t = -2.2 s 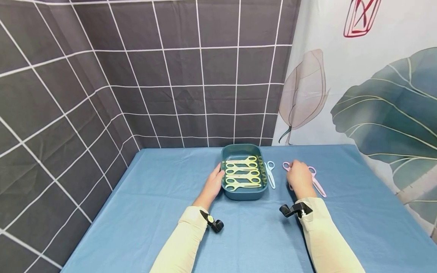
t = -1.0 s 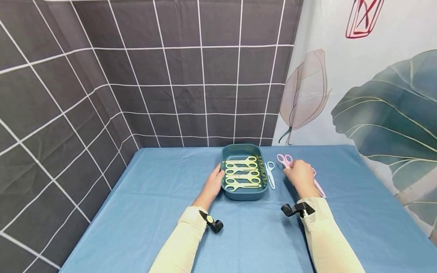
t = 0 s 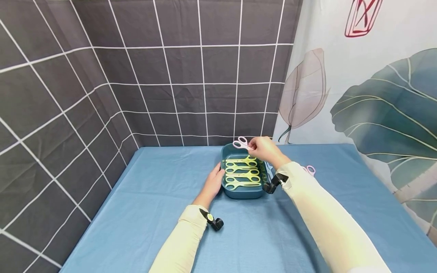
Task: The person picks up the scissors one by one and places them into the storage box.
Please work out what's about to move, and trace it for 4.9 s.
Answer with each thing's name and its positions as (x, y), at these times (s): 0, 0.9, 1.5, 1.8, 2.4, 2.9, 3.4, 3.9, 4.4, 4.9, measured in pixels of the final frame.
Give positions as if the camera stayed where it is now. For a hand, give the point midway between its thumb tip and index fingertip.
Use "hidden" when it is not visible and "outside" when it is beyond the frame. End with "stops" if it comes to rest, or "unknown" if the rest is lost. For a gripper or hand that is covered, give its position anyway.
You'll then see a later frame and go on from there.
pink scissors: (248, 147) (239, 163) stops
right hand: (253, 150) (246, 164) (246, 165) (246, 165) (245, 164) (243, 164) (244, 157) (263, 147) (273, 159) (272, 169)

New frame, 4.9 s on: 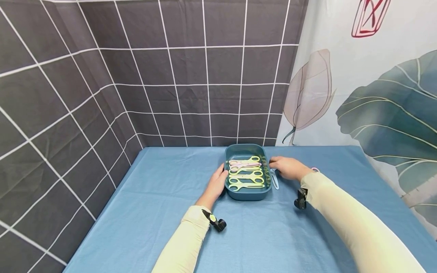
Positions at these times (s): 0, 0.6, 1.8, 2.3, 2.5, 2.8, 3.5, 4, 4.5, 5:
light blue scissors: (274, 174) (274, 174) (277, 157) (248, 161) (246, 166) (246, 168) (244, 173) (244, 172) (244, 172) (248, 172)
right hand: (276, 170) (274, 173) (282, 157) (252, 162) (252, 168) unknown

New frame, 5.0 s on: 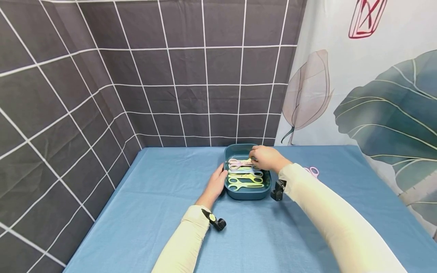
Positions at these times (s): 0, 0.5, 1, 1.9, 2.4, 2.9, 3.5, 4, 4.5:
pink scissors: (314, 175) (314, 175) (314, 175) (316, 179) (314, 176) (290, 158) (255, 160) (242, 173) (241, 178)
right hand: (254, 161) (271, 152) (297, 155) (318, 181) (316, 177) (293, 160) (260, 163) (248, 175) (249, 179)

